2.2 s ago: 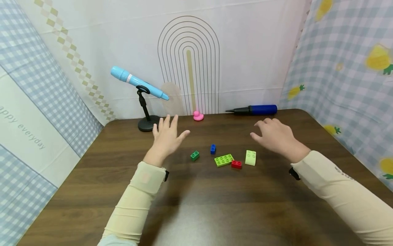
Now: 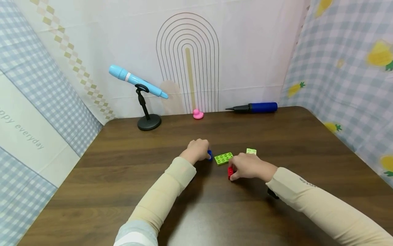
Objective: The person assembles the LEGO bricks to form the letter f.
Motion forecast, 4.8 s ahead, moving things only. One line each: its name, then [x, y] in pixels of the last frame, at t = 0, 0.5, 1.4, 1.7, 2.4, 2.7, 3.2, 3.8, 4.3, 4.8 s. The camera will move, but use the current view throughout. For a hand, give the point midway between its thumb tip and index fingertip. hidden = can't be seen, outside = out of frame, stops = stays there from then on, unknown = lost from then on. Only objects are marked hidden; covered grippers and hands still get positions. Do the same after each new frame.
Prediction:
blue LEGO brick: [210, 155] [212, 162] [214, 169] [213, 170] [214, 169] [214, 170] [214, 168] hidden hidden hidden
red LEGO brick: [230, 173] [224, 169] [214, 160] [213, 161] [213, 160] [214, 161] [213, 160] [213, 161] stops
left hand: [211, 156] [213, 164] [213, 167] [212, 167] [213, 167] [214, 168] [214, 166] [213, 166] stops
right hand: [232, 176] [225, 171] [215, 163] [215, 164] [216, 162] [217, 163] [217, 164] [215, 166] stops

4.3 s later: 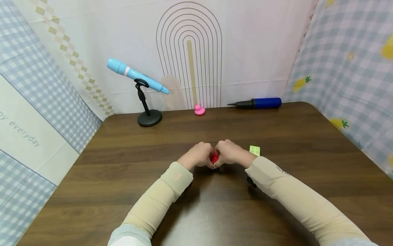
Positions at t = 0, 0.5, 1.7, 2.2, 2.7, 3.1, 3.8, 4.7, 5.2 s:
red LEGO brick: [215, 159] [214, 160] [199, 164] [199, 163] [203, 163] [203, 163] [205, 167] stops
flat lime green LEGO plate: [225, 158] [225, 158] [225, 158] [225, 158] [225, 158] [220, 155] [209, 160] [206, 159] [205, 159]
left hand: [214, 164] [214, 166] [198, 168] [199, 168] [203, 167] [203, 166] [203, 166] [204, 163] [205, 162]
right hand: [218, 163] [217, 164] [203, 162] [217, 152] [232, 156] [226, 156] [216, 160] [210, 160] [209, 160]

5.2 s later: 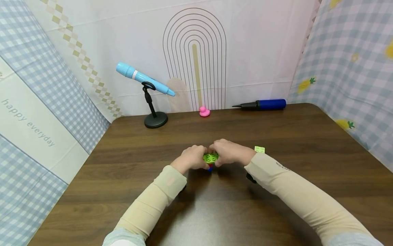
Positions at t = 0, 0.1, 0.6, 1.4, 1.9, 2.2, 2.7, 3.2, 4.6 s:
blue LEGO brick: [210, 170] [210, 170] [210, 170] [203, 172] [198, 174] [197, 174] [200, 173] [206, 172] [213, 172]
flat lime green LEGO plate: [211, 158] [211, 158] [211, 158] [207, 160] [201, 163] [201, 163] [203, 162] [210, 161] [216, 162]
dark green LEGO brick: [203, 151] [203, 151] [203, 151] [203, 151] [203, 151] [202, 154] [217, 158] [226, 162] [216, 154]
left hand: [211, 162] [211, 161] [212, 161] [204, 164] [199, 166] [199, 166] [202, 166] [208, 164] [214, 164]
right hand: [214, 160] [215, 160] [216, 160] [215, 160] [209, 152] [204, 152] [218, 159] [228, 161] [217, 157]

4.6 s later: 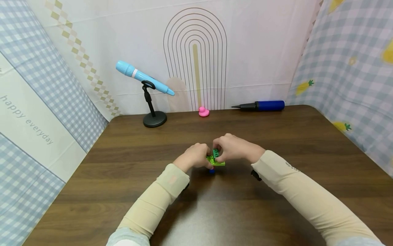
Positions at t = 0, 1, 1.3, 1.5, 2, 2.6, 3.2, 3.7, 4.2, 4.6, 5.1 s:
right hand: [216, 157] [212, 159] [211, 159] [211, 160] [211, 161] [212, 160] [217, 159] [228, 155] [243, 151] [253, 146] [259, 149]

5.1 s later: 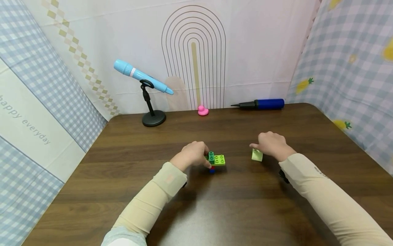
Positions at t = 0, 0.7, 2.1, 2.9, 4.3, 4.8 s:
pale green curved LEGO brick: [257, 155] [253, 158] [234, 154] [221, 150] [211, 153] [210, 153]
right hand: [258, 148] [252, 156] [237, 155] [223, 151] [214, 155] [214, 156]

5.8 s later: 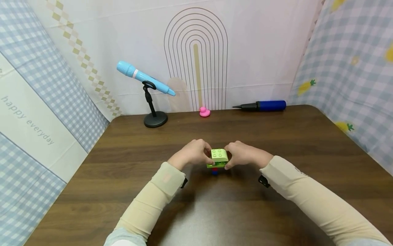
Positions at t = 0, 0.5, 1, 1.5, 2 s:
red LEGO brick: [215, 169] [215, 170] [214, 165] [218, 159] [218, 163]
flat lime green LEGO plate: [217, 165] [217, 166] [216, 159] [221, 155] [222, 158]
dark green LEGO brick: [216, 163] [215, 164] [214, 157] [217, 150] [218, 154]
pale green curved LEGO brick: [219, 155] [219, 155] [217, 148] [222, 144] [222, 149]

